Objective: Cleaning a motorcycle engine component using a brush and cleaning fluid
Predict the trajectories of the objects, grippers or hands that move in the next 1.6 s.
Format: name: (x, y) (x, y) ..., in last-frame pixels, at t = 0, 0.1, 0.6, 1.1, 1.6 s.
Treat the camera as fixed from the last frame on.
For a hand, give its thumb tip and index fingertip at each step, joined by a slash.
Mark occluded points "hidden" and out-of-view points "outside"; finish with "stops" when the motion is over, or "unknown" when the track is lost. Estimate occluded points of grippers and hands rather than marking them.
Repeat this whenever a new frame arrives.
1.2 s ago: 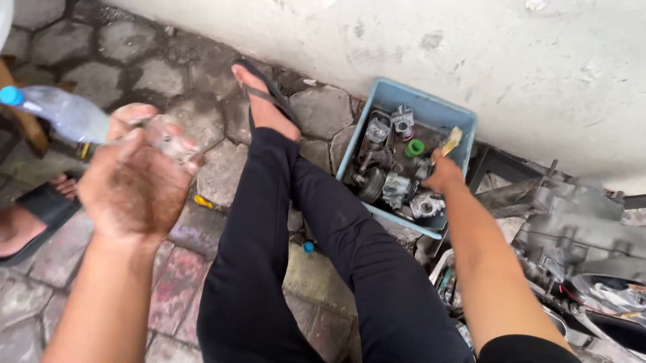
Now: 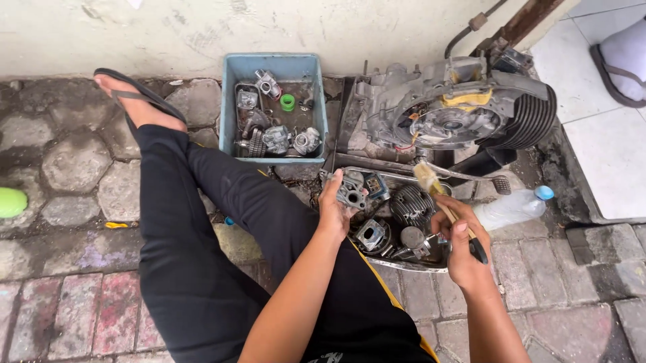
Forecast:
wooden-handled paintbrush: (447, 209) (432, 215) (400, 213) (418, 192) (393, 200)
small grey metal carburetor body: (351, 191) (352, 195) (367, 193) (374, 198) (364, 193)
clear plastic bottle with blue cap: (510, 210) (510, 210) (510, 210) (510, 210) (540, 204)
left hand: (339, 172)/(347, 175) (340, 174)/(348, 178) (364, 177)/(367, 189) (368, 176)/(376, 183) (355, 167)/(364, 176)
right hand: (463, 220)/(434, 198) (451, 215)/(422, 199) (413, 207)/(403, 209) (426, 194)/(427, 194) (500, 199)/(558, 196)

